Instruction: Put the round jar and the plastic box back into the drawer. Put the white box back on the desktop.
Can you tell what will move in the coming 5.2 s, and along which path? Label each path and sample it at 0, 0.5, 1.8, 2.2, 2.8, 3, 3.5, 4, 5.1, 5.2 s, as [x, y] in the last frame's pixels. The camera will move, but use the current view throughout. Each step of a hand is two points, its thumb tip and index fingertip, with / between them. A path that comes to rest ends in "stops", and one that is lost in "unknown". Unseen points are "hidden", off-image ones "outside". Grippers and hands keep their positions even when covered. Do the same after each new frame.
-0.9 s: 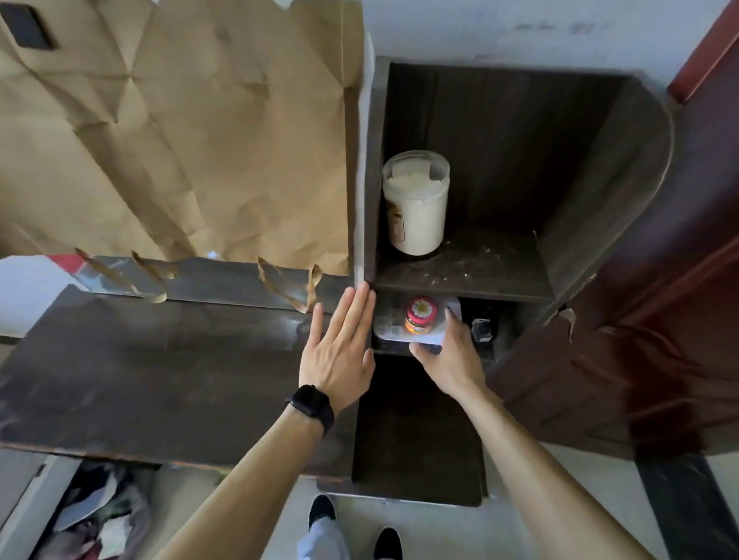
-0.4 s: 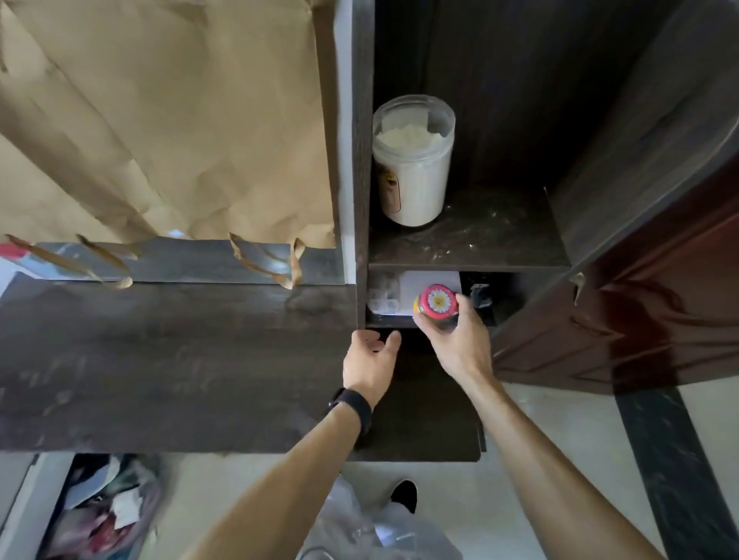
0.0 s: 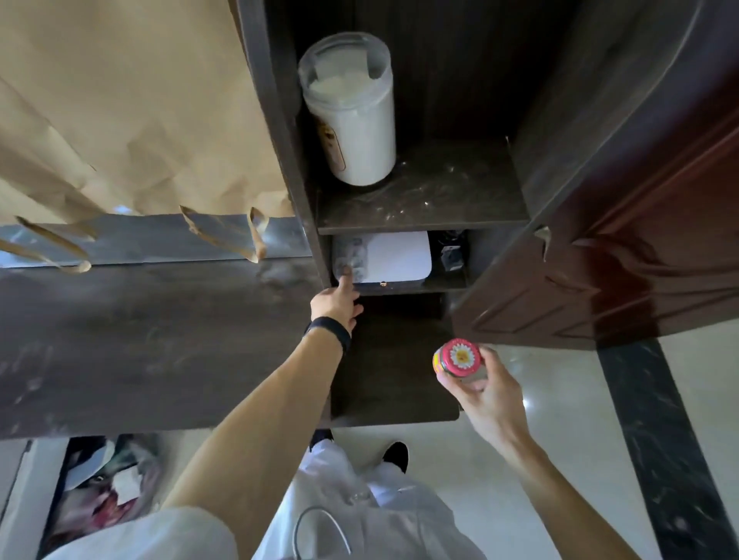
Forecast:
round jar with pink daisy lid: [457, 359] [466, 383] [400, 379] stops
small clear plastic box: [350, 257] [398, 328] [391, 346] stops
white box with gold clasp: [387, 256] [387, 256] [387, 256] [387, 256] [387, 256] [387, 256] [387, 256] [405, 316] [163, 295] [164, 295]
left hand: [351, 267]/[357, 287] [373, 339]/[371, 357] [370, 335]/[359, 345] [370, 338]/[359, 346] [354, 337]/[338, 304] [324, 284]/[285, 232] [331, 258]/[300, 202] [335, 332]/[322, 328] [119, 307]/[122, 303] [120, 303]/[123, 298]
right hand: [438, 374]/[464, 353] [448, 397]/[472, 379] [389, 394]/[407, 368] [388, 394]/[406, 370] [429, 335]/[440, 320] [428, 280]/[440, 273] [412, 269]/[421, 269] [443, 345]/[451, 327] [254, 374]/[271, 327] [254, 374]/[271, 326]

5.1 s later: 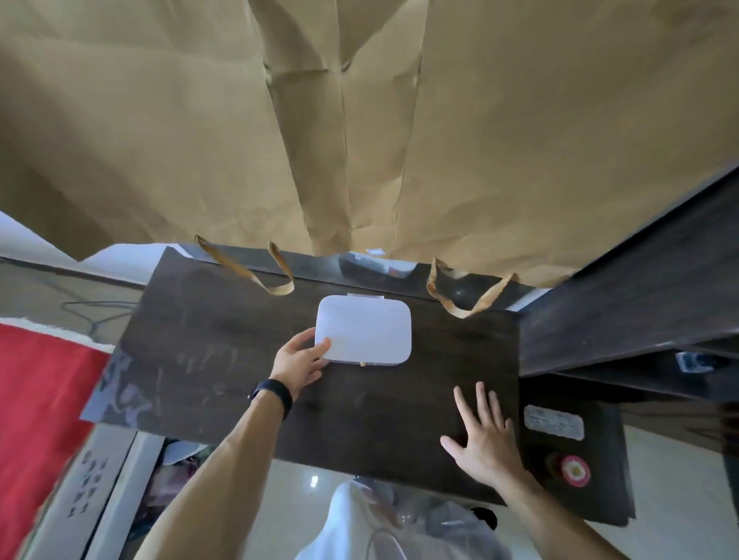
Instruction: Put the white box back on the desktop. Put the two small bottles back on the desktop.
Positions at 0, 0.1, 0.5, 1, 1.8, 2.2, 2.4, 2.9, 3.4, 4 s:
white box with gold clasp: [364, 330] [361, 329] [363, 317] stops
small clear square bottle with black cap: [694, 361] [694, 361] [694, 361] [694, 361] [694, 361] [694, 361] [712, 366] [738, 453] outside [632, 490]
small dark glass bottle: [711, 339] [711, 339] [711, 339] [711, 339] [711, 339] [711, 339] [711, 339] [711, 339] [708, 345] [540, 448]
left hand: [329, 337]/[323, 330] [326, 331]/[322, 324] [327, 323]/[330, 315] [327, 323]/[324, 312] [534, 458]/[533, 428] [594, 427]/[601, 373] [620, 434]/[625, 380] [687, 382]/[659, 335] [718, 370]/[680, 325] [562, 467]/[525, 425]
right hand: [442, 435]/[460, 385] [441, 435]/[460, 384] [441, 435]/[460, 385] [443, 434]/[460, 385] [627, 467]/[622, 434] [683, 377]/[724, 358] [705, 374]/[732, 371] outside outside [627, 498]/[636, 496]

